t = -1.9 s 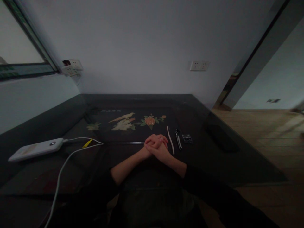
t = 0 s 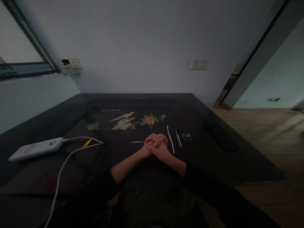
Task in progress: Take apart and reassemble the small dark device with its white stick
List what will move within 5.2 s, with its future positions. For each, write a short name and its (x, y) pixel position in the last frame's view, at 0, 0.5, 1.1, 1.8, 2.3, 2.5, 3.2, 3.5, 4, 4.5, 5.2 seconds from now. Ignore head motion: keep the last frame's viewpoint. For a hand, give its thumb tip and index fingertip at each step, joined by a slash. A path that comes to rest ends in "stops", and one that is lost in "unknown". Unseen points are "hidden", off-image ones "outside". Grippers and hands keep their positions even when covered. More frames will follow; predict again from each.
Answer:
left hand: (164, 139)/(166, 143) (163, 139)/(166, 144) (164, 139)/(166, 144) (164, 139)/(166, 144) (164, 139)/(166, 144) (163, 139)/(166, 144) (164, 139)/(166, 144) (164, 139)/(167, 144) (163, 139)/(166, 144) (162, 137)/(166, 141) (159, 131)/(161, 126)
right hand: (146, 145)/(144, 144) (146, 145)/(144, 144) (146, 145)/(144, 144) (146, 145)/(145, 144) (146, 145)/(144, 144) (146, 145)/(144, 144) (146, 145)/(144, 144) (146, 145)/(144, 143) (146, 145)/(144, 144) (146, 144)/(144, 142) (150, 145)/(149, 126)

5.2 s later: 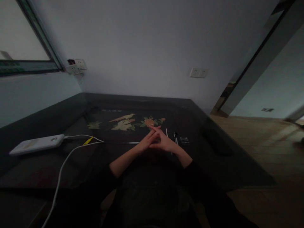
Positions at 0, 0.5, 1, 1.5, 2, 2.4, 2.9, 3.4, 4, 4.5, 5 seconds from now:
white curved stick: (168, 137) (168, 142) (160, 139) (156, 140) (142, 138) (136, 141) stops
black and silver razor handle: (176, 139) (176, 139) (176, 139) (176, 139) (176, 139) (177, 143) (174, 143) (143, 142) stops
small dark razor cartridge in clear case: (185, 140) (185, 140) (185, 140) (185, 140) (185, 140) (185, 140) (185, 140) (185, 140) (185, 140) (185, 141) (166, 140)
left hand: (158, 133)/(160, 128) (156, 141)/(157, 142) (156, 138)/(158, 139) (155, 139)/(154, 141) (143, 133)/(141, 135) (138, 135)/(135, 138) (137, 136)/(134, 138) (136, 135)/(135, 137) (138, 135)/(135, 136) (142, 134)/(138, 136) (136, 136)/(134, 137)
right hand: (149, 145)/(149, 127) (167, 138)/(165, 134) (159, 136)/(156, 136) (156, 136)/(151, 134) (169, 132)/(169, 133) (174, 138)/(174, 135) (171, 140)/(171, 137) (144, 140)/(144, 137) (147, 133)/(149, 134) (186, 146)/(184, 136) (165, 146)/(164, 138)

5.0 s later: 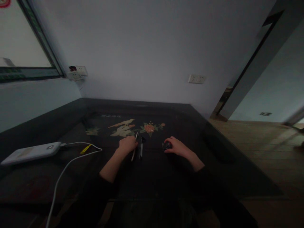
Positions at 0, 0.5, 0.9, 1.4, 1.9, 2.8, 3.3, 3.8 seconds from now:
small dark razor cartridge in clear case: (167, 146) (152, 146) (152, 146) (155, 141) (154, 143) (152, 147) stops
left hand: (136, 143)/(134, 144) (137, 142)/(134, 144) (138, 139)/(134, 142) (152, 139)/(148, 144) (164, 150)/(159, 155) unknown
right hand: (166, 153)/(165, 144) (149, 152)/(150, 144) (149, 152)/(150, 143) (150, 148)/(152, 137) (156, 158)/(152, 144) (149, 179)/(147, 167) (151, 176)/(147, 164) (151, 173)/(145, 160)

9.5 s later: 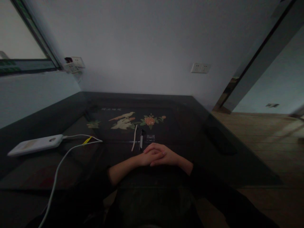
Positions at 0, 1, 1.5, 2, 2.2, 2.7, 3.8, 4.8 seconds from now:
white curved stick: (135, 138) (135, 138) (135, 138) (136, 140) (139, 141) (142, 144) (142, 145) (141, 149)
black and silver razor handle: (142, 140) (142, 140) (142, 140) (142, 140) (145, 141) (148, 141) (148, 137) (151, 129)
small dark razor cartridge in clear case: (151, 138) (151, 138) (151, 138) (152, 139) (152, 140) (154, 141) (157, 140) (158, 140)
left hand: (165, 153)/(165, 161) (164, 147)/(158, 157) (139, 132)/(136, 135) (141, 136)/(139, 136) (144, 136)/(142, 137) (146, 138)/(146, 140) (149, 139)/(145, 142) (152, 129)/(151, 130)
right hand: (151, 168)/(146, 155) (151, 157)/(148, 143) (155, 134)/(154, 132) (150, 143)/(147, 137) (150, 144)/(147, 139) (152, 144)/(149, 140) (155, 144)/(153, 138) (157, 144)/(154, 137)

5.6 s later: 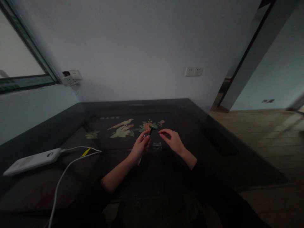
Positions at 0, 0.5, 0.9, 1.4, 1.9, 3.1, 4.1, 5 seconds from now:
black and silver razor handle: (147, 136) (151, 137) (152, 137) (152, 137) (160, 137) stops
left hand: (151, 136)/(151, 131) (153, 140)/(154, 132) (152, 141)/(154, 132) (152, 141)/(154, 133) (157, 141)/(157, 141) (151, 139)/(151, 133) stops
right hand: (160, 134)/(158, 133) (162, 130)/(159, 134) (160, 135)/(158, 133) (159, 135)/(158, 134) (155, 141)/(154, 138) (157, 141)/(154, 132) (158, 140)/(153, 133) (159, 139)/(153, 133)

